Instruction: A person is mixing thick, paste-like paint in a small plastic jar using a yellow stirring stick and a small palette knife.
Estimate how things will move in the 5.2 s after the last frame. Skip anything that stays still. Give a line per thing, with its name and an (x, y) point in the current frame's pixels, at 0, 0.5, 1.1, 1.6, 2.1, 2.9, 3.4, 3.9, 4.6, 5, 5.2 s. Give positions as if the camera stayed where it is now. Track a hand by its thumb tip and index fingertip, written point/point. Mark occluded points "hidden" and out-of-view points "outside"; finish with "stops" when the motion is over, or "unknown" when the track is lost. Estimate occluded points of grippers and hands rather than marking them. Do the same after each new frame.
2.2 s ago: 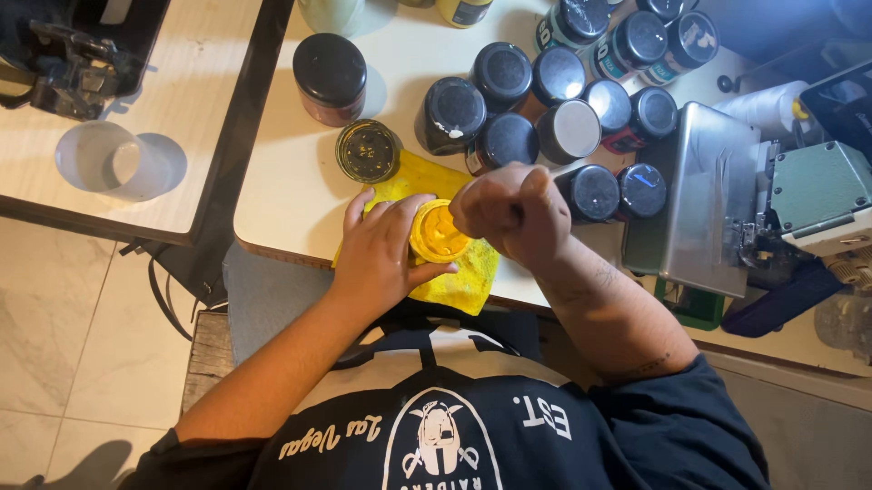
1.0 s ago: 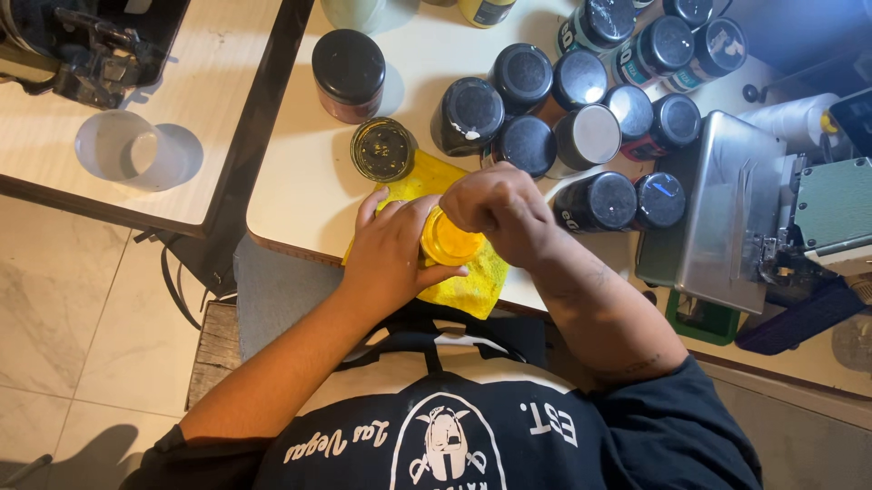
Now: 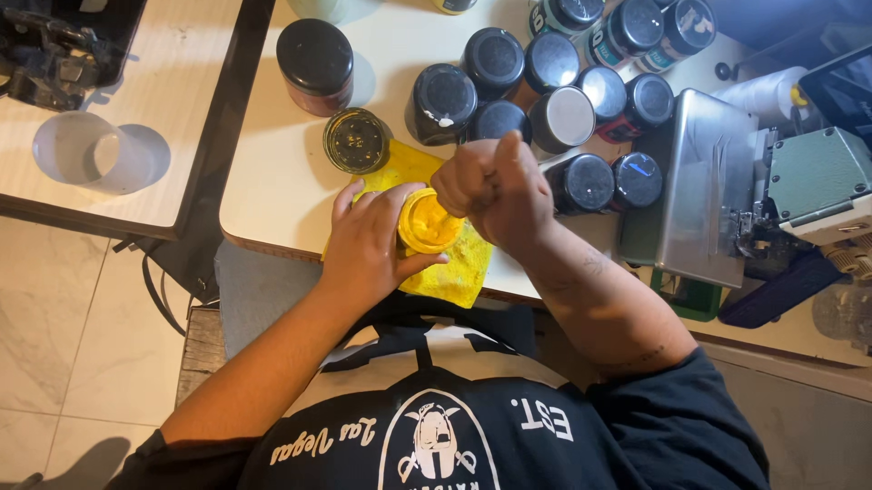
yellow stirring stick: (444, 218) (447, 210) (450, 201) hidden hidden (460, 214) hidden hidden hidden (432, 231) (435, 227)
right hand: (525, 140)/(488, 198) (474, 169)/(464, 224) (602, 146)/(537, 199) (503, 160)/(474, 224) (511, 179)/(481, 229) (591, 214)/(526, 245) (519, 171)/(474, 221) (460, 174)/(447, 220) (415, 205)/(419, 246) (518, 180)/(493, 238) (482, 215)/(474, 251)

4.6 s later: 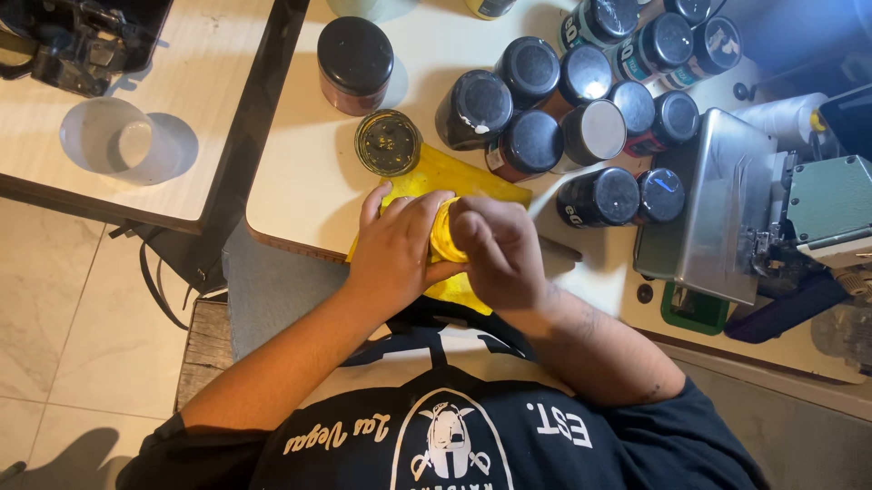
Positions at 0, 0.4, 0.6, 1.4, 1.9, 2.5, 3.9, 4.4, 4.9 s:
yellow stirring stick: hidden (480, 241) (481, 236) (484, 220) (489, 222) (497, 224) hidden hidden hidden
right hand: (462, 213)/(458, 253) (577, 196)/(537, 250) (533, 227)/(511, 260) (552, 178)/(520, 222) (555, 222)/(521, 256) (610, 223)/(560, 269) (546, 160)/(534, 229) (568, 144)/(538, 215) (541, 196)/(522, 249)

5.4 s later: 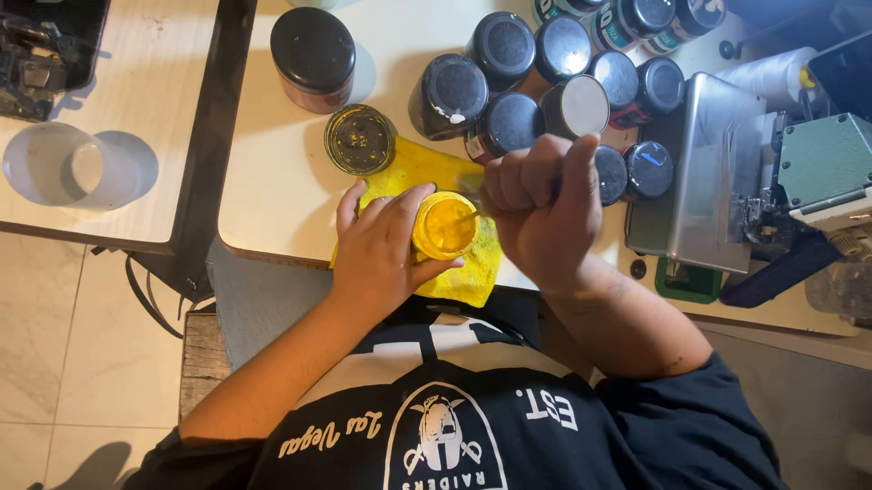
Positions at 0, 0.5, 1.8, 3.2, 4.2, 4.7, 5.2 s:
left hand: (459, 257)/(428, 186) (461, 256)/(429, 188) (463, 255)/(427, 184) (460, 257)/(427, 184) (452, 252)/(417, 200) (459, 253)/(428, 186) (458, 252)/(425, 187)
right hand: (591, 139)/(543, 203) (503, 145)/(481, 200) (605, 135)/(564, 184) (474, 197)/(472, 247) (429, 196)/(445, 243) (567, 171)/(512, 230) (494, 151)/(494, 213)

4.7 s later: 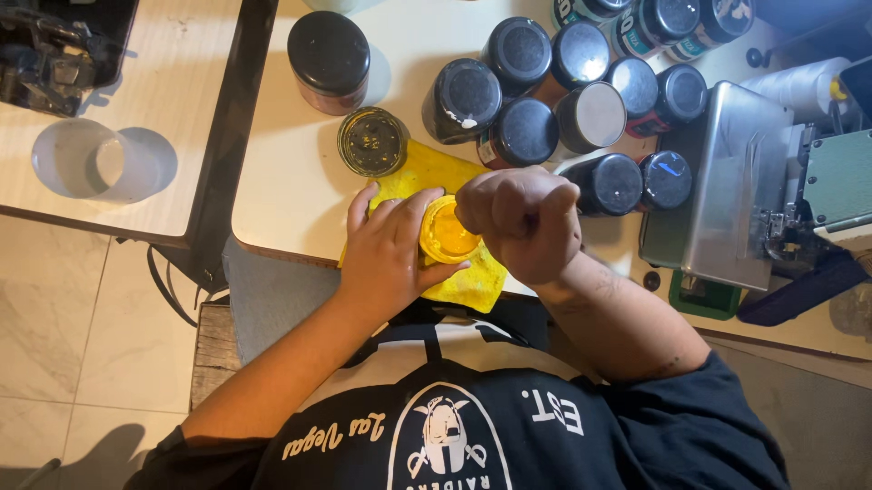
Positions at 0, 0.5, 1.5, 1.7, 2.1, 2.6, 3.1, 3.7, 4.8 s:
right hand: (576, 183)/(518, 239) (502, 160)/(501, 222) (553, 146)/(557, 219) (473, 210)/(495, 250) (536, 208)/(521, 260) (455, 244)/(466, 269) (556, 179)/(518, 243) (544, 176)/(517, 233) (546, 123)/(505, 189)

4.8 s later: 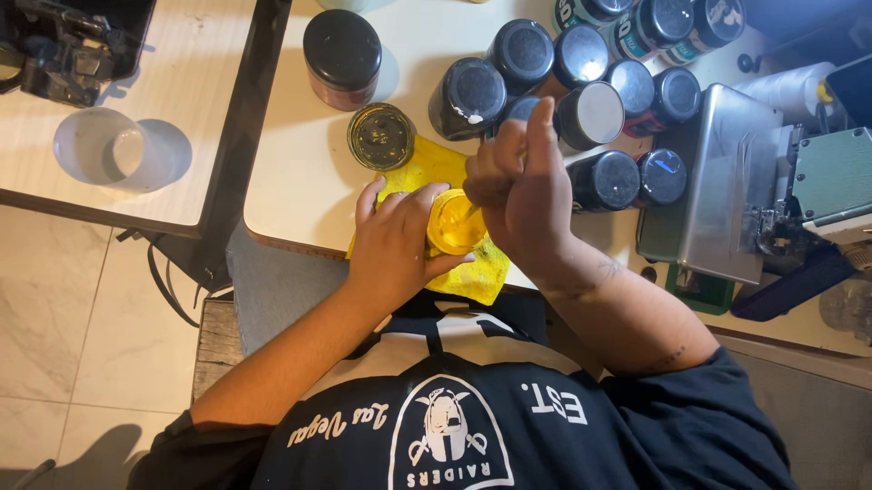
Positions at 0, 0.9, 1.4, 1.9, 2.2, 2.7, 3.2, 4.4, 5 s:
small jar of yellow paint: (455, 223) (458, 227) (457, 222) (459, 223) (457, 223) (452, 224) (460, 223) (469, 226) (457, 203)
yellow stirring stick: (470, 212) (475, 217) (477, 220) (496, 211) (476, 224) (483, 223) (489, 222) (522, 216) (603, 213)
left hand: (469, 253)/(443, 187) (473, 260)/(450, 184) (472, 258)/(448, 181) (473, 259)/(448, 180) (474, 259)/(447, 181) (473, 258)/(448, 180) (474, 257)/(447, 182) (476, 259)/(456, 186) (471, 240)/(442, 165)
right hand: (550, 116)/(511, 180) (543, 154)/(524, 212) (596, 173)/(540, 221) (658, 176)/(586, 223) (592, 238)/(542, 274) (538, 192)/(509, 238) (607, 151)/(560, 216) (505, 231)/(500, 211) (609, 206)/(572, 224)

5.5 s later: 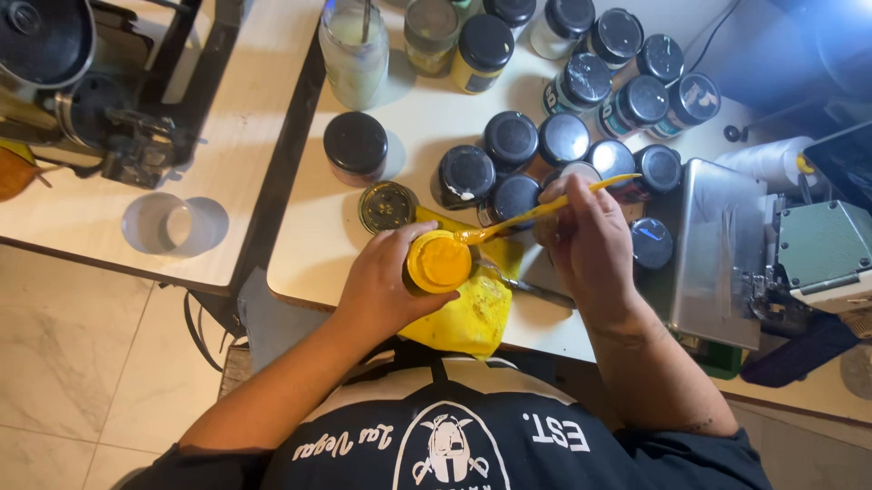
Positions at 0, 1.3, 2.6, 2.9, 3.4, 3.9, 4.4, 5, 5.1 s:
small jar of yellow paint: (437, 263) (439, 267) (440, 270) (438, 272) (433, 270) (433, 267) (435, 267) (417, 255) (421, 246)
black jar lid with paint stains: (387, 207) (384, 210) (443, 267) (441, 271) (440, 265) (441, 259) (440, 261) (423, 245) (427, 237)
yellow stirring stick: (549, 208) (377, 34) stops
yellow cloth: (456, 299) (456, 299) (444, 315) (442, 316) (435, 314) (440, 318) (442, 316) stops
left hand: (457, 294)/(426, 229) (393, 240)/(352, 193) (435, 302)/(415, 208) (429, 304)/(418, 211) (436, 296)/(417, 214) (450, 293)/(420, 217) (458, 299)/(416, 219) (450, 279)/(399, 217) (453, 271)/(394, 209)
right hand: (582, 173)/(546, 192) (498, 261)/(499, 224) (427, 315)/(403, 256) (424, 321)/(406, 260) (415, 294)/(418, 230) (423, 297)/(458, 235) (417, 299)/(426, 228) (407, 301)/(405, 206) (401, 286)/(418, 194)

